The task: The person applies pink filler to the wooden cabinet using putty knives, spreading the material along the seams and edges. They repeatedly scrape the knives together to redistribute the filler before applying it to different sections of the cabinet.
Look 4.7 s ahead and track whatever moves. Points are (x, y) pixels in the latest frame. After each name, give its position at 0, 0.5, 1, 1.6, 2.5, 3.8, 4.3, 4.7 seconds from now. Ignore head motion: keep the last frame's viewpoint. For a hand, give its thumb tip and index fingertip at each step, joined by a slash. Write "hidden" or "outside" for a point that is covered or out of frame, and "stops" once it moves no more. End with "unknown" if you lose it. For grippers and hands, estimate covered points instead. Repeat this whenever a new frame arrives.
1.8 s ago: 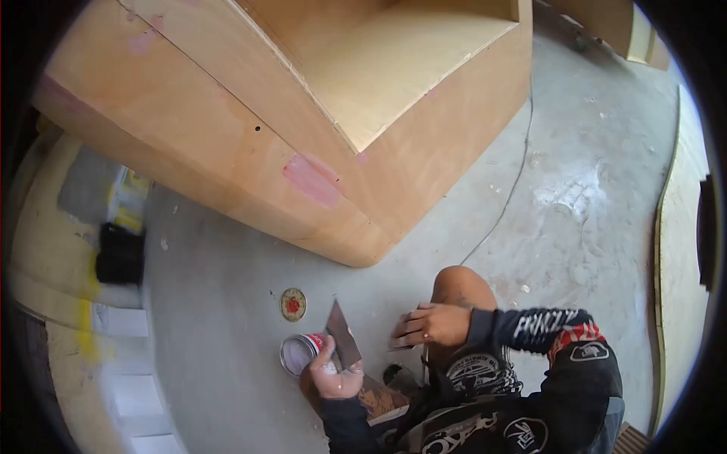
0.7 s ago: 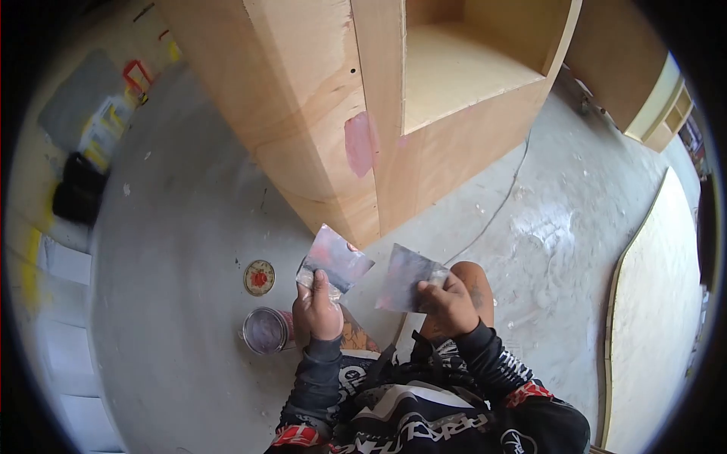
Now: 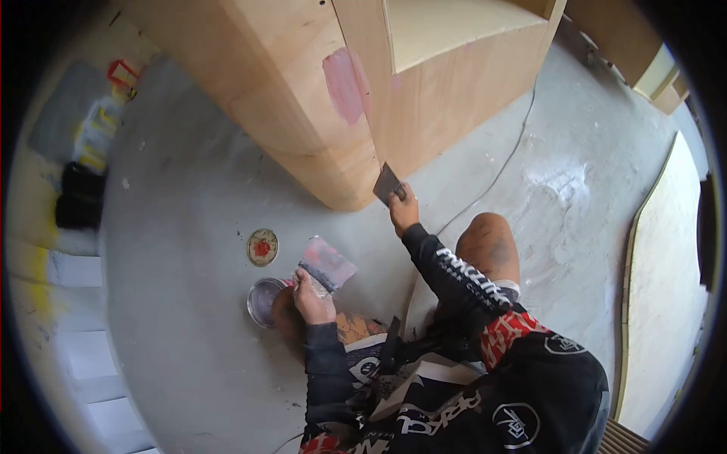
pink-smeared putty knife with wrapped grip: (325, 264) (323, 270) (327, 264) (320, 256) (339, 267) (312, 265) (337, 262) (377, 258)
dark gray metal putty knife: (389, 185) (356, 177) (357, 202) (376, 263) outside (410, 258) (410, 277) (415, 225)
left hand: (298, 270)/(309, 259) (298, 274)/(306, 263) (305, 268)/(311, 259) (308, 269)/(309, 257) (321, 263)/(326, 253) (293, 275)/(295, 253) (315, 272)/(314, 263) (357, 271)/(360, 259)
right hand: (391, 194)/(392, 180) (351, 189)/(361, 170) (366, 216)/(360, 193) (386, 263)/(380, 256) outside (417, 254)/(404, 242) (418, 260)/(406, 261) (432, 241)/(422, 230)

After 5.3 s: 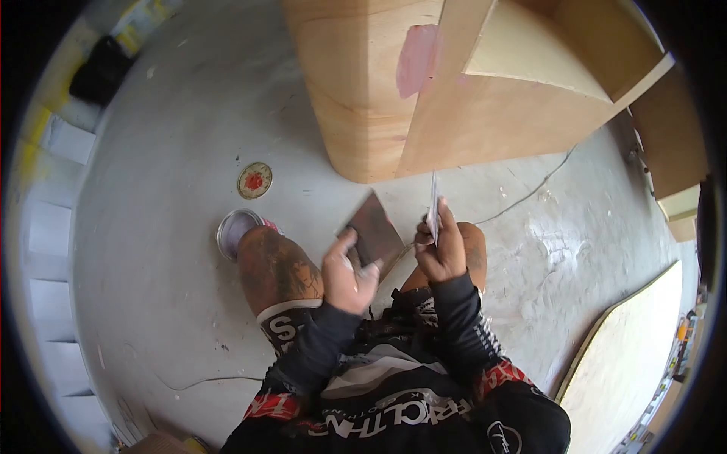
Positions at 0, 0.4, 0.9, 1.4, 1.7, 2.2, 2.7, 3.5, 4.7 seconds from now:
pink-smeared putty knife with wrapped grip: (374, 233) (342, 210) (331, 214) (330, 240) (321, 213) (327, 202) (350, 201) (353, 178) (322, 205)
dark gray metal putty knife: (434, 212) (388, 271) (384, 230) (392, 231) (394, 247) (403, 200) (409, 184) (398, 197) (443, 170)
left hand: (375, 254)/(364, 234) (326, 220)/(331, 211) (320, 227)/(318, 214) (308, 234)/(319, 225) (300, 211)/(310, 204) (318, 189)/(323, 190) (341, 189)/(344, 192) (336, 166)/(344, 163) (317, 191)/(315, 180)
right hand: (444, 201)/(429, 203) (398, 252)/(384, 256) (396, 229)/(399, 231) (400, 254)/(395, 226) (398, 257)/(397, 234) (406, 204)/(403, 203) (413, 183)/(412, 183) (396, 202)/(404, 194) (438, 180)/(449, 169)

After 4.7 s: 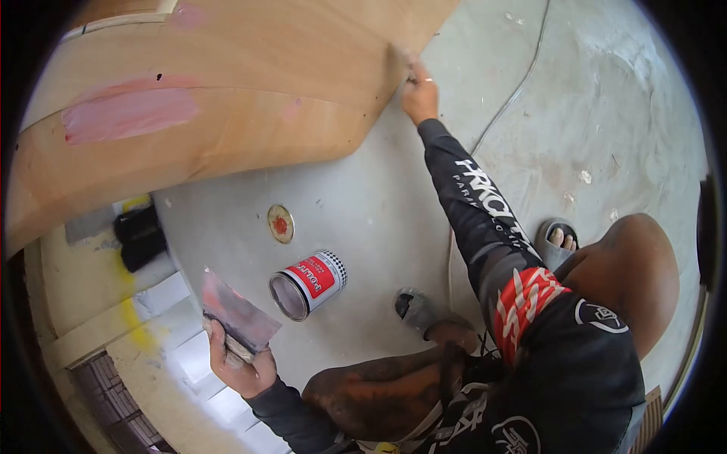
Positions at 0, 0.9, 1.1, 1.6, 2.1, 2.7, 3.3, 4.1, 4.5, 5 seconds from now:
pink-smeared putty knife with wrapped grip: (237, 317) (240, 273) (237, 277) (214, 271) (292, 313) (273, 323) (249, 292) (260, 303) (264, 307) (268, 311)
dark gray metal putty knife: (404, 62) (366, 159) (222, 269) (273, 256) (384, 133) (365, 114) (332, 159) (357, 135) (355, 117) (330, 125)
left hand: (209, 326)/(212, 300) (217, 289)/(220, 263) (240, 292)/(232, 273) (204, 290)/(201, 271) (280, 314)/(284, 300) (260, 335)/(256, 308) (232, 306)/(230, 285) (244, 316)/(242, 293) unknown
right hand: (411, 80)/(410, 55) (371, 176)/(356, 152) (270, 266)/(209, 277) (278, 253)/(272, 238) (379, 139)/(377, 131) (350, 126)/(353, 111) (332, 176)/(335, 144) (337, 148)/(354, 130) (352, 130)/(362, 112) (315, 138)/(337, 120)

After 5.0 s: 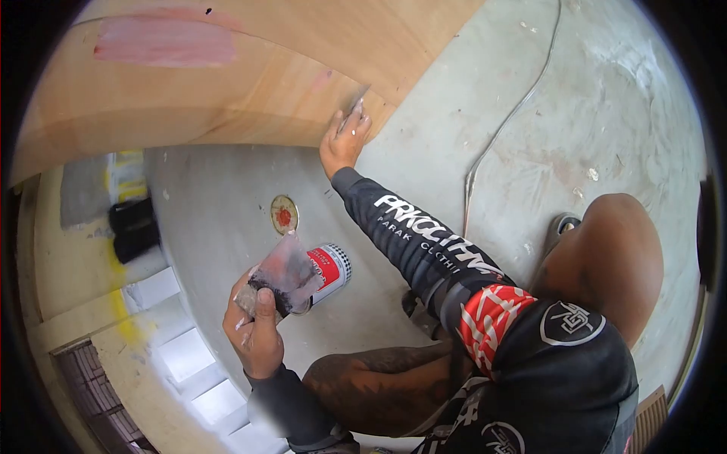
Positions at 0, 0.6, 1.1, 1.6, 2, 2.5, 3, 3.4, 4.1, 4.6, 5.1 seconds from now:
pink-smeared putty knife with wrapped grip: (284, 278) (277, 273) (273, 279) (270, 268) (253, 225) (270, 208) (285, 181) (275, 196) (259, 224) (253, 217) (237, 222)
dark gray metal putty knife: (356, 104) (360, 122) (359, 109) (378, 155) (305, 143) (322, 109) (315, 162) (285, 142) (268, 161) (282, 175) (313, 139)
left hand: (266, 291)/(259, 268) (256, 285)/(256, 263) (254, 293)/(255, 270) (246, 281)/(249, 259) (254, 246)/(233, 212) (281, 218)/(248, 181) (290, 191)/(269, 150) (302, 206)/(282, 155) (256, 232)/(234, 190) (252, 239)/(238, 197) (247, 243)/(224, 202)
right hand: (339, 116)/(363, 101) (341, 127)/(362, 107) (346, 120)/(355, 121) (370, 169)/(382, 153) (316, 182)/(311, 129) (334, 148)/(321, 110) (350, 179)/(321, 155) (316, 197)/(295, 158) (294, 187)/(277, 149) (300, 170)/(293, 162) (329, 123)/(325, 132)

